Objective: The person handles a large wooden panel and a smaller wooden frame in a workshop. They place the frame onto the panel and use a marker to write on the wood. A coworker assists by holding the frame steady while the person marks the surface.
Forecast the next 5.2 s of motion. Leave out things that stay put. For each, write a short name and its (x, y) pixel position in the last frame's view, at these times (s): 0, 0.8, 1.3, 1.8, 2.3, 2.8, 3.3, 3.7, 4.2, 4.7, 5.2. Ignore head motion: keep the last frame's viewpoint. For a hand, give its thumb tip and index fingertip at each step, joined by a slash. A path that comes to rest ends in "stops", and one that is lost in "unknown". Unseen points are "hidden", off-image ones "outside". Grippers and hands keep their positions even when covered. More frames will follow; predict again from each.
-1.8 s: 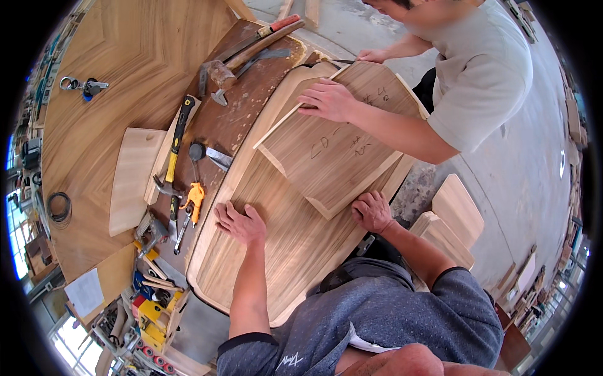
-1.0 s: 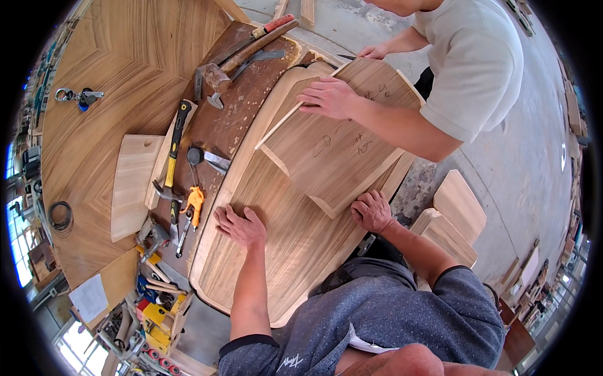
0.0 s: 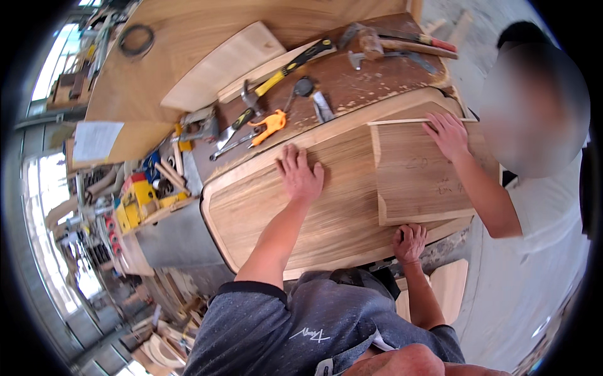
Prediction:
right hand: (399, 231)/(402, 228) (399, 231)/(401, 228) (395, 231)/(398, 229) (395, 231)/(399, 229) (396, 232)/(399, 229) (396, 232)/(399, 230) (398, 228)/(401, 224) (405, 224)/(408, 222) (415, 210)/(419, 205) (300, 248)/(298, 229) (235, 259)/(224, 248)

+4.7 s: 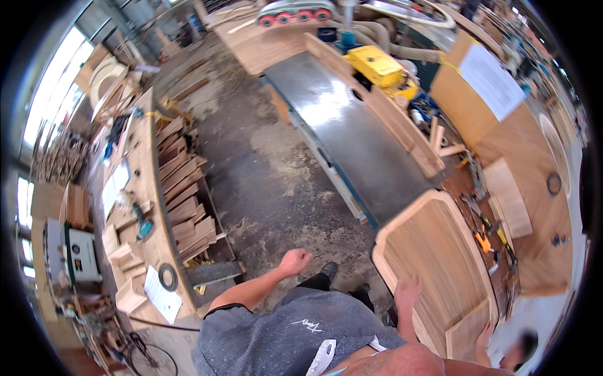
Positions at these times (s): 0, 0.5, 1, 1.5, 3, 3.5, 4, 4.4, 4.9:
left hand: (312, 256)/(306, 261) (288, 256)/(287, 260) (263, 224)/(265, 230) (257, 230)/(265, 234) (412, 265)/(428, 248) (433, 276)/(446, 256) (471, 287)/(483, 273) stops
right hand: (401, 283)/(416, 276) (362, 215)/(370, 200) (310, 167)/(312, 165) (273, 151)/(276, 152) (288, 312)/(289, 309) (321, 363)/(318, 360) (417, 359)/(416, 357) (454, 329)/(454, 328) (481, 313)/(482, 313)

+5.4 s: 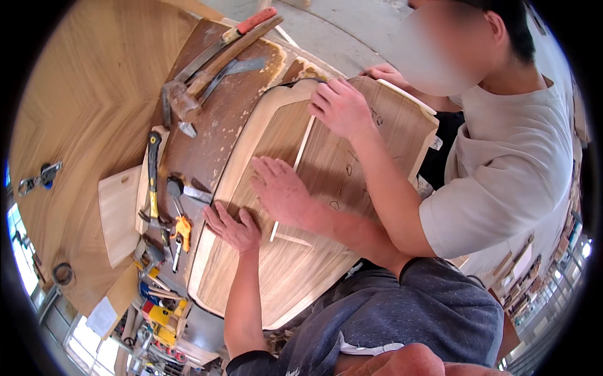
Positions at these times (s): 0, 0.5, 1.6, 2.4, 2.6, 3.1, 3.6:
right hand: (262, 195)/(259, 182) (260, 199)/(257, 182) (258, 201)/(254, 184) (301, 126)/(292, 131) (333, 83)/(334, 93) (314, 94)/(324, 93) (283, 132)/(290, 123)

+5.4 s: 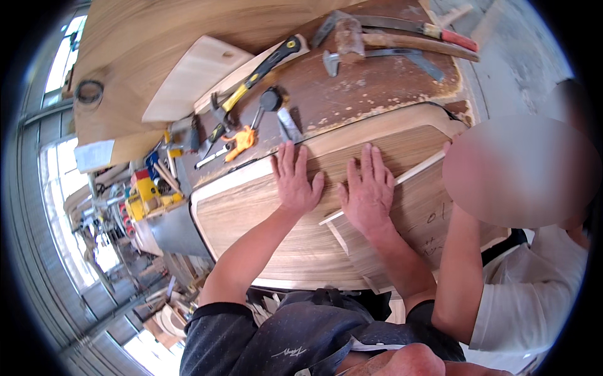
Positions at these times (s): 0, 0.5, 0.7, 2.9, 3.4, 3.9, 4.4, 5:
grey sandpaper sheet: (289, 125) (289, 125) (289, 125) (289, 125) (289, 125) (289, 125) (301, 94) (369, 147)
left hand: (321, 174)/(303, 147) (324, 174)/(305, 147) (325, 173)/(306, 145) (316, 173)/(299, 145) (320, 171)/(303, 145) (331, 171)/(313, 146) (321, 170)/(304, 147) (363, 152)/(364, 153)

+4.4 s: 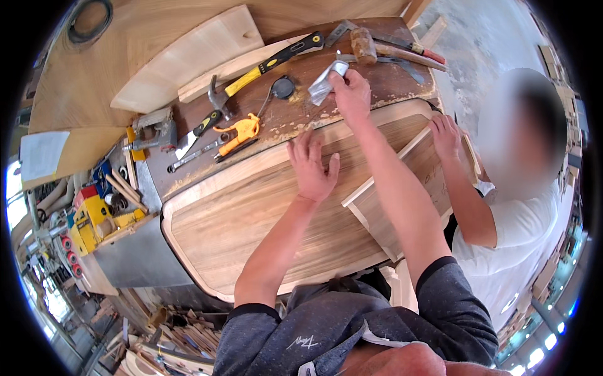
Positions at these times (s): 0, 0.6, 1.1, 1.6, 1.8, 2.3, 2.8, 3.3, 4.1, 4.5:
grey sandpaper sheet: (327, 83) (393, 127) (418, 175) (438, 222) (450, 239) (432, 239) (395, 198) (420, 185) (472, 156) (500, 174)
long metal file: hidden hidden hidden hidden hidden hidden hidden hidden (456, 141) (479, 121)
left hand: (335, 154)/(319, 133) (379, 134)/(377, 136) (408, 152)/(397, 148) (440, 194)/(427, 178) (453, 220)/(442, 204) (425, 236)/(423, 232) (391, 198)/(389, 195) (418, 187)/(411, 181) (467, 160)/(458, 156) (487, 172)/(485, 166)
right hand: (327, 81)/(327, 82) (385, 130)/(387, 134) (419, 181)/(421, 168) (441, 235)/(445, 218) (455, 244)/(458, 230) (456, 248)/(450, 238) (461, 199)/(458, 191) (490, 134)/(504, 123) (475, 186)/(468, 177) (483, 172)/(482, 157)

